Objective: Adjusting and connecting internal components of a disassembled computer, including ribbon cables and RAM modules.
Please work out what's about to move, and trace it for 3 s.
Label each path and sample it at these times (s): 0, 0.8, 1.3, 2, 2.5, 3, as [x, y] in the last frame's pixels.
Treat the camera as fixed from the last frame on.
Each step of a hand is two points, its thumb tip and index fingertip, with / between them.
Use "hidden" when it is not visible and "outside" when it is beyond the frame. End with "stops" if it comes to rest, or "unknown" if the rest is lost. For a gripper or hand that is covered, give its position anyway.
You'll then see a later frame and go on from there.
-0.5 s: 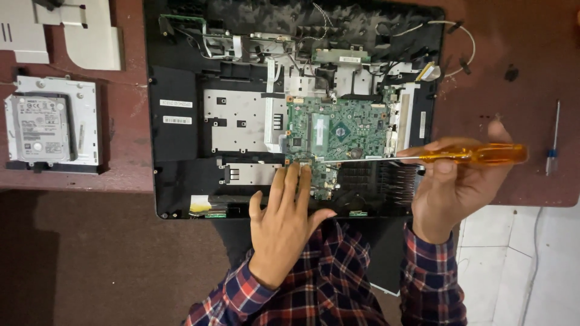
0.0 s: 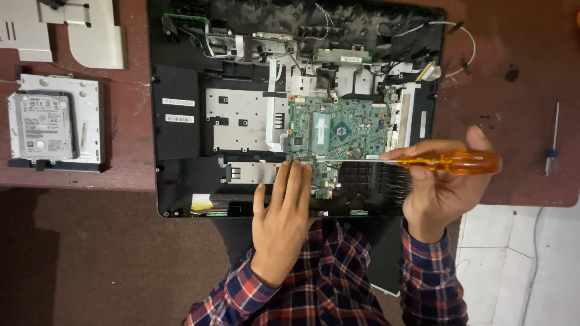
right hand: [422, 165]/[474, 133] [434, 172]/[483, 139] [429, 167]/[479, 130] [426, 163]/[474, 130] [424, 165]/[474, 131] [421, 167]/[469, 131]

